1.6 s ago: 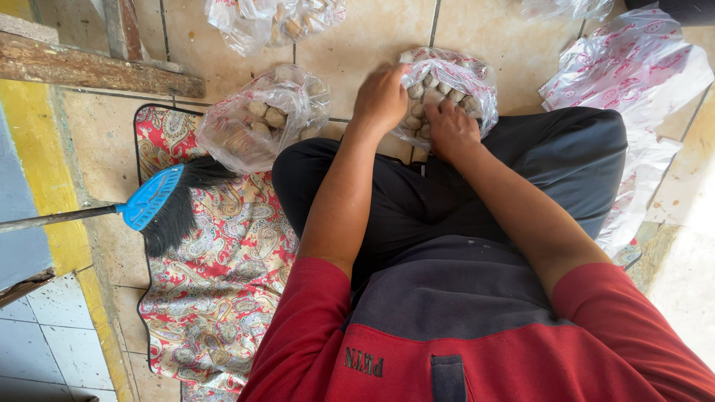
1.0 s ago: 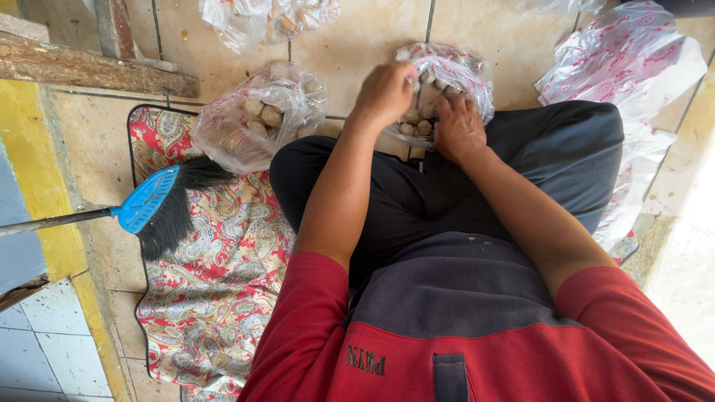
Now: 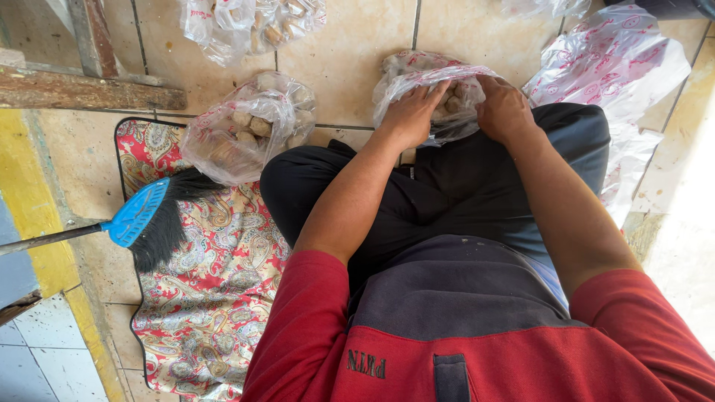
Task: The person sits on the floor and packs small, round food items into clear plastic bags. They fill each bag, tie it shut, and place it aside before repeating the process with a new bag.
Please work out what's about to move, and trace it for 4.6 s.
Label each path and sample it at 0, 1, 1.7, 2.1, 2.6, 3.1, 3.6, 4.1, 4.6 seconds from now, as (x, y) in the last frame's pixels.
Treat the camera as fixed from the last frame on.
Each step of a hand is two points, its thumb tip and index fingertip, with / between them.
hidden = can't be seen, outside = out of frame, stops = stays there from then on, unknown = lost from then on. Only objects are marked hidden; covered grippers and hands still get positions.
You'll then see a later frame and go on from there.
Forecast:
clear plastic bag of round food balls: (433, 95) (431, 93) (430, 97) (426, 96) (412, 92) (404, 92) (405, 89) (405, 81) (416, 94)
left hand: (418, 118)/(447, 75) (412, 126)/(422, 111) (417, 113)/(429, 85) (407, 92)/(413, 61) (395, 90)/(395, 54) (374, 100)/(379, 58) (373, 93)/(376, 64) (381, 78)/(373, 58) (355, 90)/(344, 68)
right hand: (477, 104)/(478, 79) (454, 122)/(442, 105) (445, 118)/(440, 97) (439, 103)/(434, 87) (415, 87)/(419, 67) (399, 85)/(404, 77) (384, 98)/(382, 71) (442, 83)/(443, 77) (535, 70)/(544, 39)

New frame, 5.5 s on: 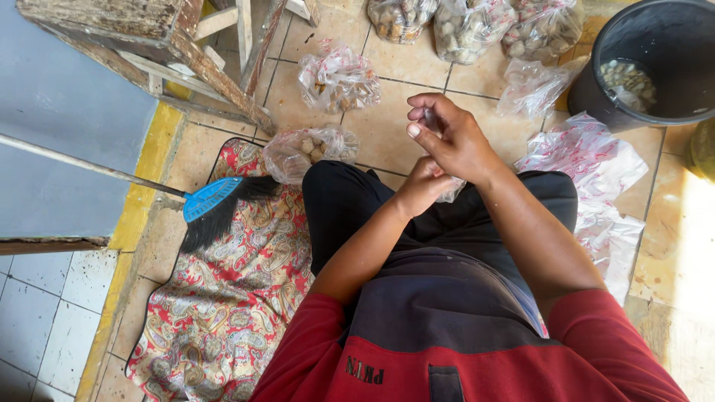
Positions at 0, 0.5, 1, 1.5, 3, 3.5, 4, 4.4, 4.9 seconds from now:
clear plastic bag of round food balls: (445, 179) (413, 162) (413, 164) (415, 168) (429, 177) stops
empty crumpled clear plastic bag: (534, 88) (534, 88) (534, 88) (534, 88) (675, 161) (693, 159) (671, 162) (653, 163) (653, 163)
left hand: (454, 174)/(461, 169) (422, 147)/(424, 148) (426, 191)/(435, 168) (422, 200)/(433, 184) (344, 173)/(340, 170) (345, 168)/(341, 165) stops
right hand: (420, 132)/(421, 109) (431, 189)/(427, 177) (432, 193)/(430, 186) (424, 201)/(424, 184) (663, 216)/(683, 202) (617, 190)/(618, 180) unknown

